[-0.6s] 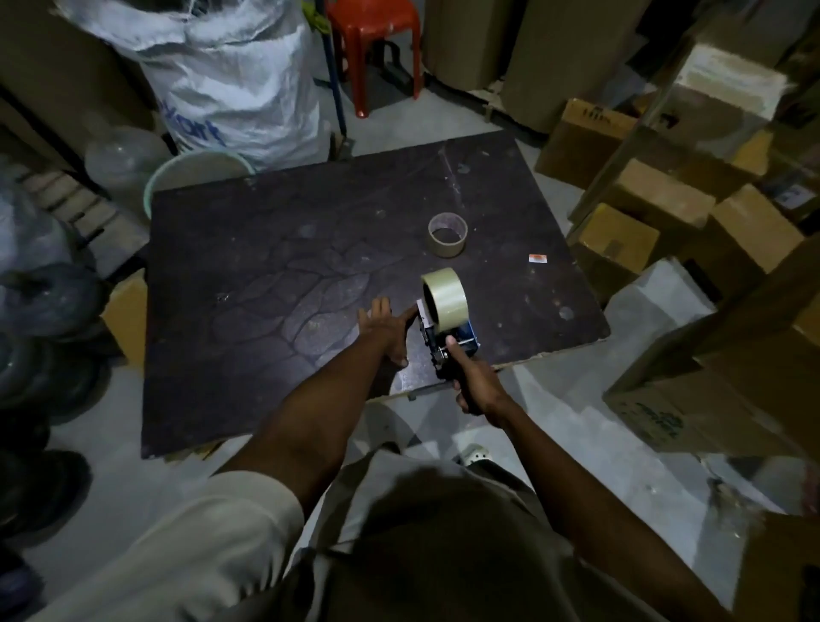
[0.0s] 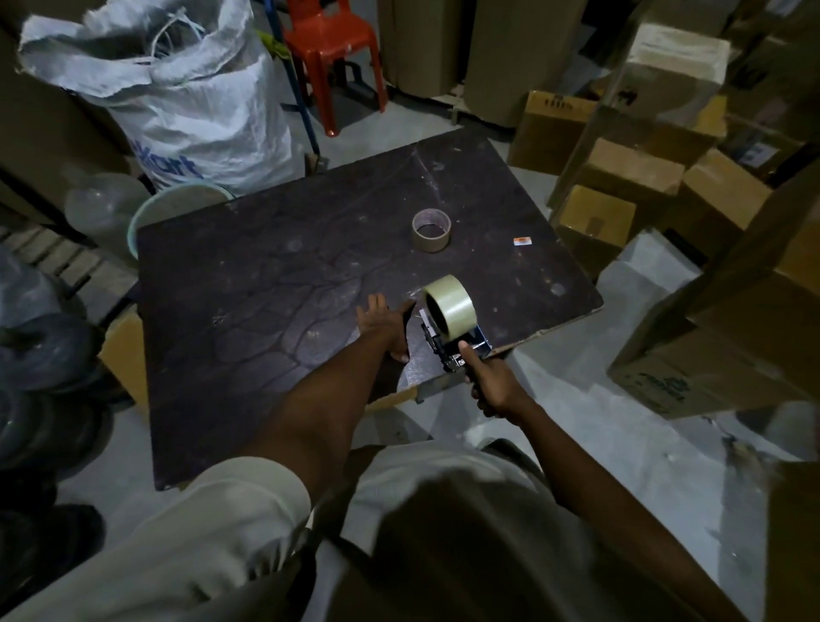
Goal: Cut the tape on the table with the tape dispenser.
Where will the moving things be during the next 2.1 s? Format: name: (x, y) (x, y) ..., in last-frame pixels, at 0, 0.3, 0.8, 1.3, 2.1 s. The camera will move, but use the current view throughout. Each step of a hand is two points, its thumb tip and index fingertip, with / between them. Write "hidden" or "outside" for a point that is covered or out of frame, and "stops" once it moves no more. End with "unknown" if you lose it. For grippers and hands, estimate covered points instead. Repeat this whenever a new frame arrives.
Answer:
blue tape dispenser with tape roll: (455, 327) (481, 370) (497, 400) (518, 401) (482, 277)
left hand: (406, 363)/(407, 296) (405, 360)/(413, 302) (405, 364)/(434, 328) (403, 366)/(431, 330) (402, 349)/(414, 341)
right hand: (461, 341)/(474, 380) (489, 389)/(493, 428) (504, 421)/(512, 472) (514, 419)/(497, 464) (488, 301)/(524, 308)

